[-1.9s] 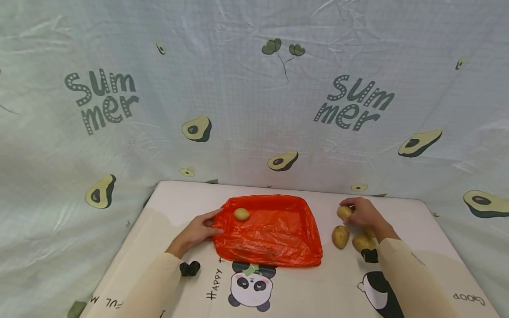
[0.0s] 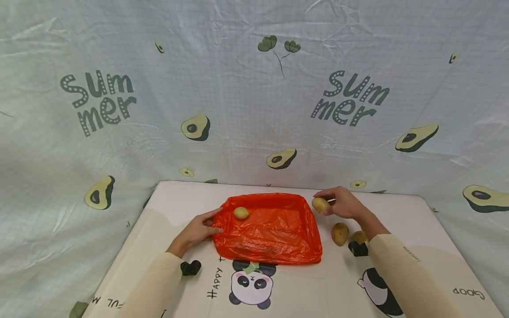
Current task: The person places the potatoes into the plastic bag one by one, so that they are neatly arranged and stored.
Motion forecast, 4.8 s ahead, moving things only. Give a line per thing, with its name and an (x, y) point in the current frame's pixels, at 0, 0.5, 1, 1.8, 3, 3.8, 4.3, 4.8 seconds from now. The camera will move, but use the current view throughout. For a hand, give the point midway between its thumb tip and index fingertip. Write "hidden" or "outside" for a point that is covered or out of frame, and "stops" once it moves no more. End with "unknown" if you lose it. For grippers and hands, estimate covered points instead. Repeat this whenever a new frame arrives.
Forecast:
small yellow potato: (321, 204) (315, 206) (311, 206) (306, 206) (292, 208) (287, 209) (281, 210) (278, 209)
right hand: (314, 205) (308, 207) (305, 207) (300, 207) (285, 209) (280, 209) (274, 211) (271, 210)

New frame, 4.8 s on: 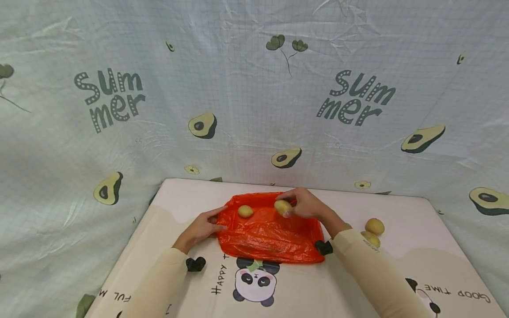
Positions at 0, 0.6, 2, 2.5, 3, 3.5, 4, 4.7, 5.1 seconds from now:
small yellow potato: (282, 208) (277, 206) (271, 208) (268, 208) (265, 208) (265, 209) stops
right hand: (276, 208) (270, 206) (264, 208) (261, 208) (258, 208) stops

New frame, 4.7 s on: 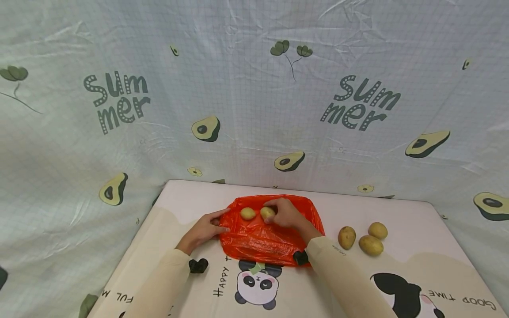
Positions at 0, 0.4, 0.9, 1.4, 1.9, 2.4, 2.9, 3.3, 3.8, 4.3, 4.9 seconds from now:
right hand: (260, 213) (260, 213) (263, 213) (271, 207) (286, 207) (307, 211) (322, 219) (329, 226) (335, 235) (338, 239) (340, 240)

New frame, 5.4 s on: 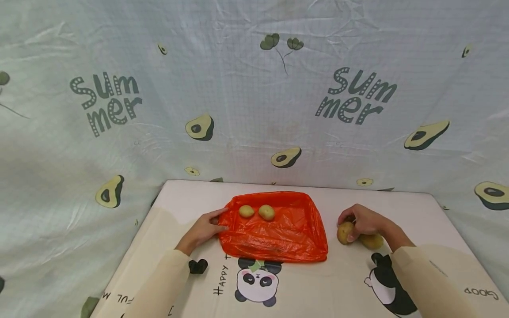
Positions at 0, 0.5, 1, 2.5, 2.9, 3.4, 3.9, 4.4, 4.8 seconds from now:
brownish oval potato: (346, 232) (341, 227) (335, 221) (318, 217) (314, 217) (306, 212) (303, 208) (299, 205) (298, 204)
right hand: (338, 234) (333, 227) (328, 222) (310, 217) (306, 217) (299, 210) (297, 207) (294, 204) (292, 202)

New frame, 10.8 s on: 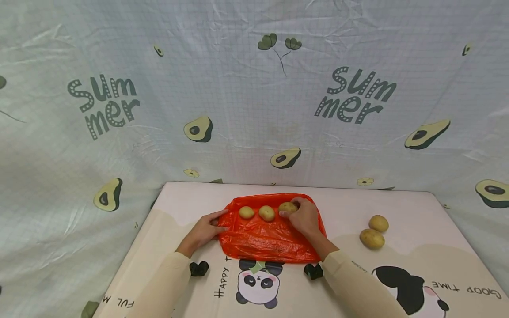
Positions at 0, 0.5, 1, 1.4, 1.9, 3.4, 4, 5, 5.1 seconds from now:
right hand: (283, 206) (282, 207) (283, 209) (283, 210) (284, 210) (319, 208) (345, 221) (365, 241) (365, 241)

